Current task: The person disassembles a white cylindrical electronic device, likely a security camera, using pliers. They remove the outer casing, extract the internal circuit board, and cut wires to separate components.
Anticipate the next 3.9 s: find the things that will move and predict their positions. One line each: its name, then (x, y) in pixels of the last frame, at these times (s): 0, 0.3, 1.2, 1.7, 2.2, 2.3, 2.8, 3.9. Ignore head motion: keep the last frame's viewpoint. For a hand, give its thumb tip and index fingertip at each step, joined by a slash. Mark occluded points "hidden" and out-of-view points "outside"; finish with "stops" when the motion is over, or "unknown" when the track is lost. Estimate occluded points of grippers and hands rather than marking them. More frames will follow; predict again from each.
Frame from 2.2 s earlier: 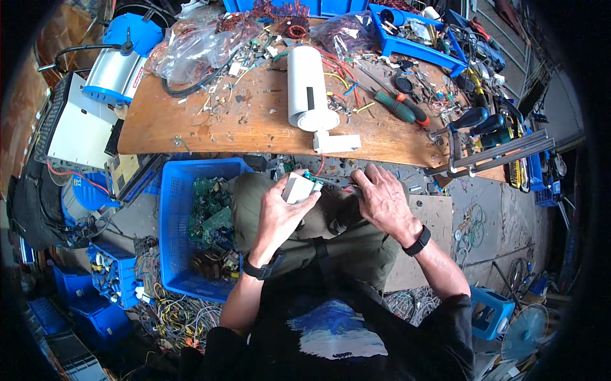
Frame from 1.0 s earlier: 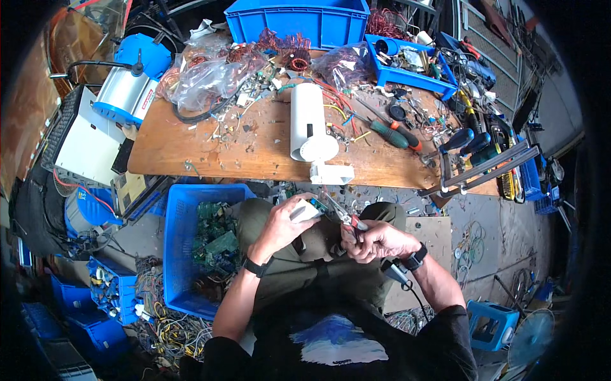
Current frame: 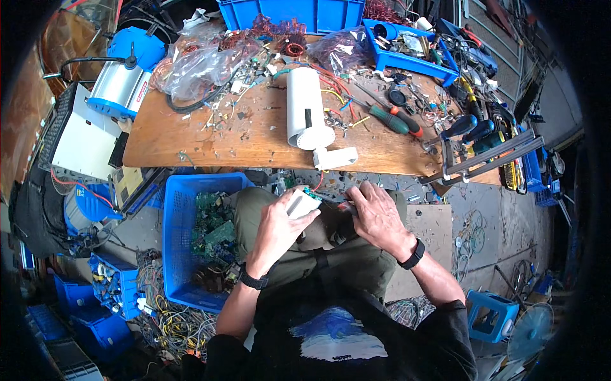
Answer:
red-handled needle-nose pliers: (345, 205) (347, 203) (344, 206) (345, 219) (362, 197) (370, 195) (396, 197) (389, 201)
small white plastic casing: (302, 204) (303, 203) (300, 196) (287, 203) (302, 228) (296, 227) (316, 230) (332, 213)
small green circuit board: (311, 194) (310, 192) (316, 190) (305, 194) (329, 217) (333, 213) (350, 209) (357, 205)
left hand: (317, 213)/(305, 193) (319, 212)/(307, 193) (315, 203)/(310, 181) (304, 209)/(298, 184) (319, 235)/(318, 202) (312, 234)/(310, 205) (321, 242)/(326, 215) (339, 223)/(342, 213)
right hand: (359, 212)/(354, 194) (362, 204)/(357, 189) (363, 234)/(350, 222) (355, 248)/(338, 229) (333, 223)/(341, 206) (340, 217)/(349, 205) (362, 210)/(365, 205) (376, 202)/(371, 199)

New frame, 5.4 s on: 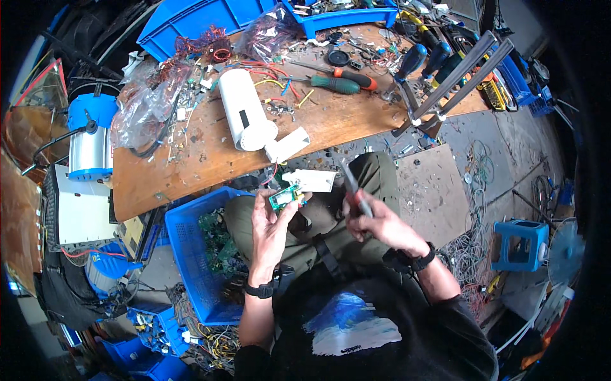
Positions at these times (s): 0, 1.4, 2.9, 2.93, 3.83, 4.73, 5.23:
red-handled needle-nose pliers: (356, 192) (333, 219) (339, 242) (339, 242) (339, 230) (340, 246) (349, 233)
small white plastic casing: (313, 181) (306, 182) (333, 215) (334, 215) (333, 197) (339, 210) (345, 203)
small green circuit board: (285, 198) (302, 218) (299, 228) (299, 228) (298, 221) (302, 232) (312, 219)
left hand: (294, 203)/(286, 190) (311, 223)/(294, 217) (279, 203)/(316, 232) (280, 202)/(317, 232) (280, 198)/(310, 206) (286, 221)/(314, 215) (298, 198)/(330, 208)
right hand: (352, 223)/(347, 211) (343, 243)/(336, 225) (369, 276)/(339, 263) (371, 276)/(341, 264) (346, 255)/(341, 246) (371, 275)/(354, 268) (373, 257)/(366, 258)

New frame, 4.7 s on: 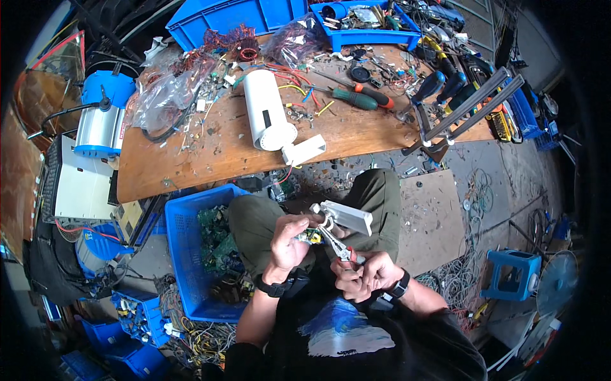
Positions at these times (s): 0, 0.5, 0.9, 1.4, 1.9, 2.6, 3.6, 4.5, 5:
red-handled needle-nose pliers: (344, 252) (353, 241) (364, 225) (354, 228) (342, 229) (344, 225) (348, 238) stops
small white plastic casing: (347, 217) (353, 212) (351, 196) (323, 202) (331, 200) (334, 197) (341, 208) (353, 214) (351, 215)
small green circuit board: (308, 235) (320, 223) (323, 223) (306, 216) (312, 214) (313, 214) (315, 224) (324, 223) (316, 222)
left hand: (295, 222)/(321, 220) (310, 201)/(338, 215) (305, 210)/(329, 219) (288, 201)/(311, 209) (301, 203)/(313, 206) (302, 203)/(308, 208) (298, 206)/(315, 217) (307, 201)/(328, 212) (324, 237)/(309, 202)
right hand: (370, 283)/(355, 275) (374, 265)/(367, 266) (380, 269)/(366, 258) (365, 264)/(343, 249) (348, 252)/(347, 231) (352, 240)/(352, 222) (348, 261)/(344, 256) (374, 275)/(356, 261) (363, 271)/(347, 259)

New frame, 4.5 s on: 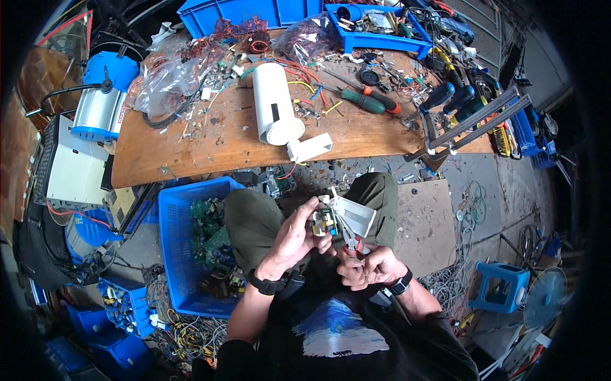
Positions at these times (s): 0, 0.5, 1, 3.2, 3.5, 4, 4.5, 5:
red-handled needle-nose pliers: (352, 243) (348, 243) (347, 249) (379, 208) (390, 208) (394, 214) (394, 217) (399, 215)
small white plastic casing: (354, 215) (352, 216) (355, 226) (348, 217) (354, 216) (350, 223) (347, 227) (353, 224)
small green circuit board: (325, 222) (316, 221) (316, 241) hidden hidden hidden hidden hidden
left hand: (309, 199)/(329, 211) (324, 236)/(311, 200) (304, 235)/(324, 268) (337, 224)/(336, 201) (342, 228)/(337, 196) (333, 235)/(336, 223) (329, 236)/(331, 227) (335, 236)/(329, 212)
right hand: (371, 277)/(354, 262) (360, 273)/(345, 260) (364, 280)/(354, 272) (371, 213)/(356, 214) (374, 218)/(363, 215) (366, 233)/(367, 222) (368, 230)/(371, 231) (368, 239)/(371, 223)

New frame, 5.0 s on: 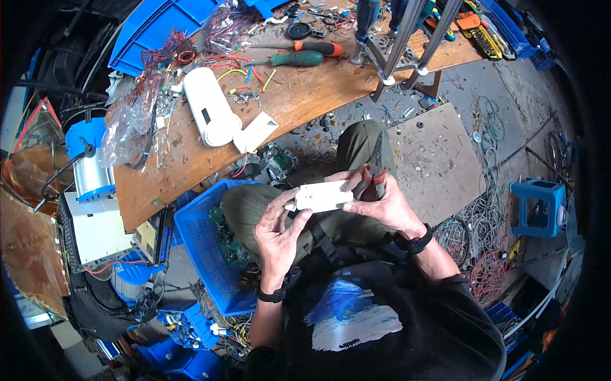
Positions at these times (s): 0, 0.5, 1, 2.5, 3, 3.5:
red-handled needle-nose pliers: (376, 170) (379, 167) (372, 164) (451, 169) (530, 235) (526, 297)
small white plastic casing: (324, 196) (323, 196) (323, 194) (429, 162) (531, 221) (530, 281)
left hand: (309, 215)/(294, 191) (308, 214)/(297, 191) (305, 214)/(294, 194) (260, 206)/(263, 196) (268, 191)/(270, 182) (292, 176)/(287, 162)
right hand: (345, 208)/(345, 189) (349, 201)/(348, 181) (348, 191)/(346, 182) (445, 169)/(444, 181) (523, 226)/(520, 230) (525, 281)/(520, 283)

